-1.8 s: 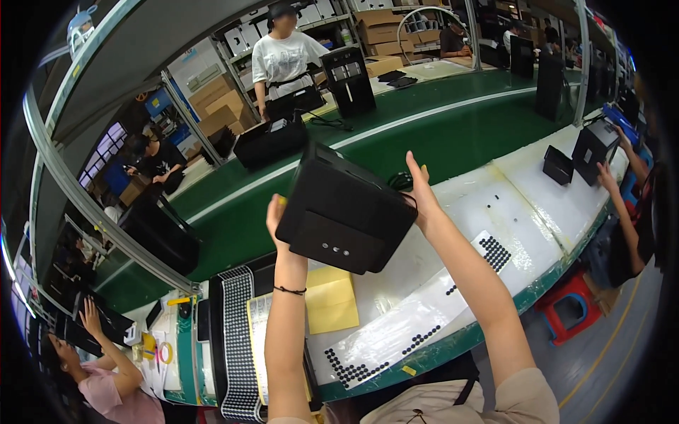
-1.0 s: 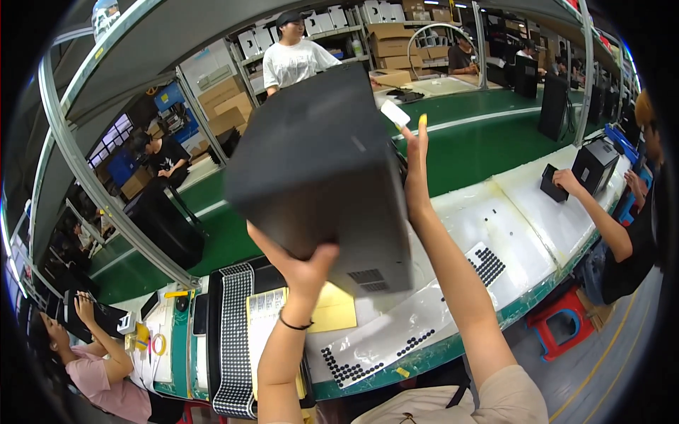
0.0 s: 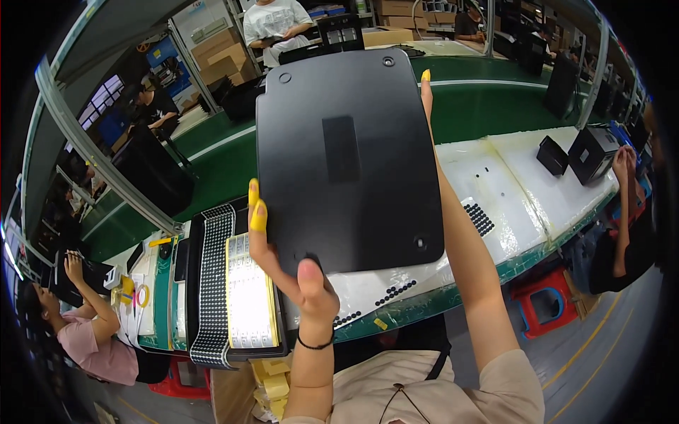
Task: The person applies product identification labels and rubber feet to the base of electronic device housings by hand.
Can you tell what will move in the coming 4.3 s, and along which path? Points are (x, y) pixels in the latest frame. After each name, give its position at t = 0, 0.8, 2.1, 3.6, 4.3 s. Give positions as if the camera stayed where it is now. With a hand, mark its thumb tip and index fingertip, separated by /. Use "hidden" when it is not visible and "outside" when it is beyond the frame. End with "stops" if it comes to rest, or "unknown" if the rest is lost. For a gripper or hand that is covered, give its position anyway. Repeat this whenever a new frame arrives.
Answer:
black device housing: (348, 164) (352, 212) (371, 223) (349, 160) (346, 157)
silver product label: hidden (483, 88) (413, 277) (331, 82) (331, 82)
left hand: (303, 263)/(260, 206) (345, 357)/(260, 307) (368, 376)/(300, 332) (349, 262)/(268, 225) (348, 321)/(354, 313)
right hand: (397, 100)/(410, 80) (487, 125)/(530, 93) (386, 272)/(467, 112) (430, 225)/(419, 112) (369, 95)/(381, 62)

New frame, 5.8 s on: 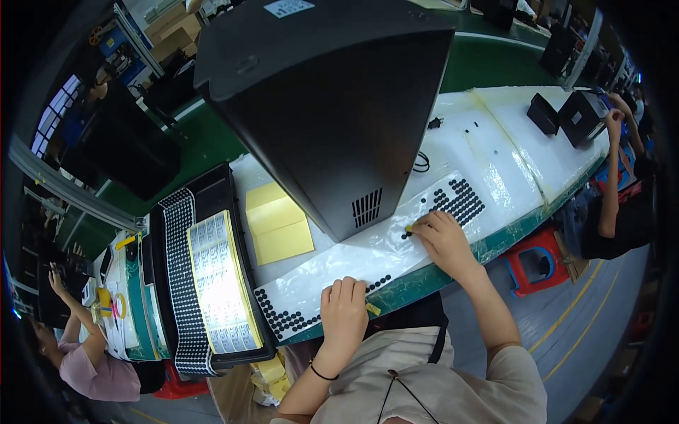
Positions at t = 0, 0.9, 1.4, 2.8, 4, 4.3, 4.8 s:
round black rubber foot: (408, 230) (466, 48) (402, 6) hidden hidden hidden hidden
round black rubber foot: hidden hidden (368, 283) (255, 74) (259, 81) stops
left hand: (360, 295)/(362, 289) (364, 285)/(364, 281) (374, 288)/(370, 286) (230, 72)/(224, 68) (232, 8)/outside (229, 10)/(225, 3) (219, 13)/(225, 6)
right hand: (421, 238)/(416, 231) (464, 56)/(477, 41) (417, 23)/outside (447, 17)/(464, 6) (449, 22)/(465, 10) stops

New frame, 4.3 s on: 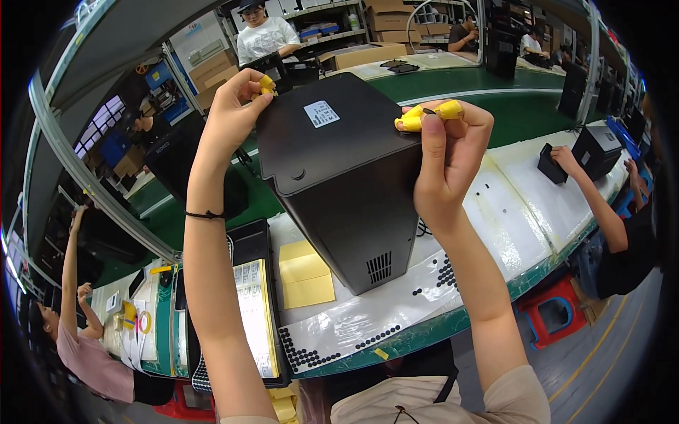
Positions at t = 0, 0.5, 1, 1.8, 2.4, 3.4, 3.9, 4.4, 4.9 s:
black device housing: (342, 180) (342, 180) (348, 181) (351, 182) (342, 182) (412, 119) (509, 123) stops
black device housing: (178, 164) (178, 164) (178, 164) (178, 164) (178, 164) (178, 164) (178, 164) (178, 164) (233, 149)
round black rubber foot: (429, 111) (429, 111) (348, 72) (337, 76) hidden hidden hidden hidden hidden
left hand: (272, 95)/(269, 87) (265, 99)/(269, 92) (277, 97)/(278, 79) (277, 101)/(280, 83) (262, 106)/(269, 88) (254, 177)/(271, 166) (327, 174)/(336, 170) (278, 151)/(276, 151) (179, 117)/(175, 149)
right hand: (426, 122)/(438, 108) (424, 123)/(438, 109) (355, 65)/(358, 62) (341, 76)/(340, 75) (392, 93)/(389, 71) (424, 48)/(446, 32) (513, 74)/(532, 69) (512, 87)/(540, 78) (402, 196)/(405, 176)

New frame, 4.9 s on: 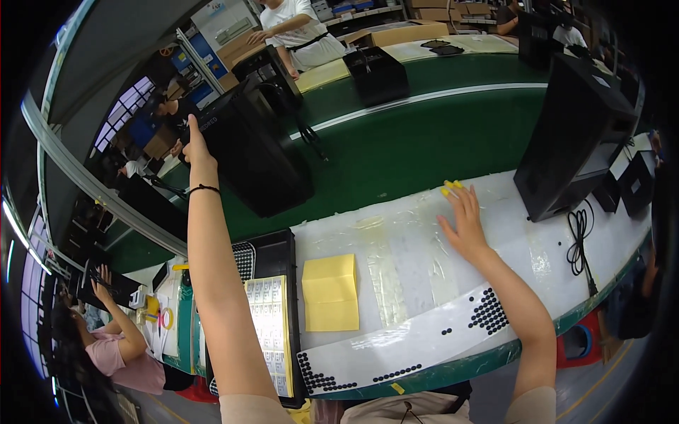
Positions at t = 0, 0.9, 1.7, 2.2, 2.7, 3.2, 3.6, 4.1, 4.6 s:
black device housing: (253, 148) (251, 140) (331, 220) (408, 198) (431, 205) (426, 271) stops
yellow-backed label sheet: (330, 293) (330, 293) (330, 293) (330, 293) (330, 293) (333, 289) (346, 346) (371, 362) (372, 383)
left hand: (190, 115)/(192, 144) (200, 139)/(187, 147) (278, 183)/(295, 176) (402, 263)/(331, 191) (345, 300)/(339, 250) (325, 274)/(324, 252) (312, 351)/(323, 338) (386, 422)/(395, 409) (362, 397)/(358, 383)
right hand: (446, 214)/(452, 192) (428, 184)/(426, 171) (387, 189)/(366, 199) (456, 171)/(458, 150) (500, 163)/(485, 161) (556, 223)/(531, 214) (452, 359)/(427, 356) (389, 392)/(384, 377) (389, 403)/(385, 393)

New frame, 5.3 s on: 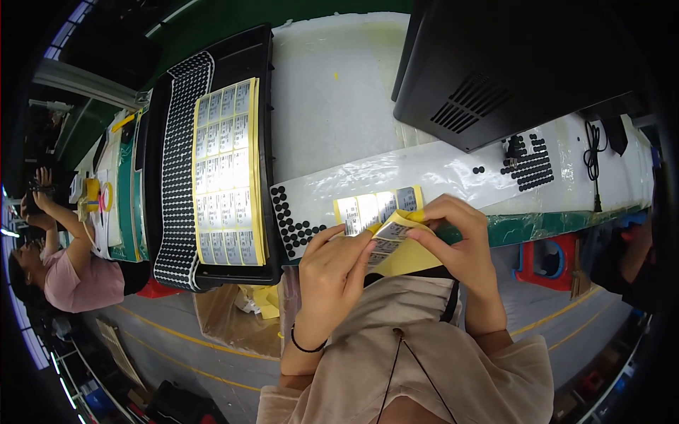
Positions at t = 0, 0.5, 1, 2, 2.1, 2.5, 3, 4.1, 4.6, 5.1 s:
black device housing: (509, 64) (509, 64) (509, 64) (509, 64) (509, 64) (509, 64) (509, 64) (509, 64) outside hidden
yellow-backed label sheet: (384, 228) (396, 234) (397, 231) (402, 244) (400, 250) (395, 247) (384, 256) (325, 123) (383, 116) (383, 116)
silver product label: hidden hidden hidden hidden hidden hidden (412, 237) (605, 202) hidden hidden
left hand: (369, 245)/(367, 236) (381, 254)/(381, 241) (375, 253)/(377, 243) (369, 253)/(373, 245) (375, 257)/(378, 246) (363, 247)/(374, 231) (361, 256)/(368, 239) (286, 63)/(289, 28) unknown
right hand: (411, 235)/(421, 224) (409, 247)/(414, 235) (415, 236)/(419, 227) (423, 235)/(425, 225) (424, 234)/(425, 222) (430, 225)/(422, 226) (412, 225)/(409, 216) (635, 210)/(633, 179) unknown

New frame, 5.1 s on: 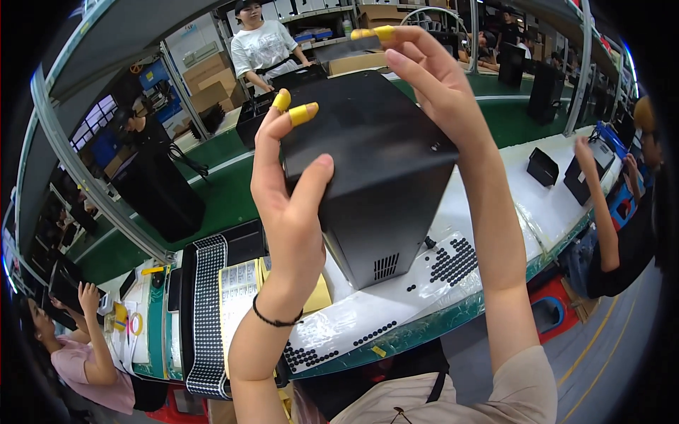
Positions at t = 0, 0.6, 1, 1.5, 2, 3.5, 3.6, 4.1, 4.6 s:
black device housing: (369, 170) (390, 216) (394, 221) (396, 220) (401, 223) (375, 198) stops
silver product label: (348, 48) (406, 195) (413, 200) (412, 200) (415, 207) hidden hidden (352, 103) (352, 103)
round black rubber foot: hidden hidden hidden hidden hidden (412, 289) (413, 290) (477, 169) (422, 111)
left hand: (322, 163)/(303, 115) (368, 314)/(337, 273) (374, 321)/(334, 288) (370, 319)/(335, 286) (382, 329)/(336, 291) (378, 350)/(382, 331) (385, 342)/(388, 325) (391, 332)/(396, 327) (399, 326)/(397, 323)
right hand: (392, 59)/(377, 32) (388, 181)/(381, 111) (391, 186)/(380, 114) (390, 184)/(379, 115) (407, 199)/(388, 158) (416, 293)/(416, 287) (417, 294)/(417, 287) (472, 176)/(482, 164) (425, 119)/(429, 101)

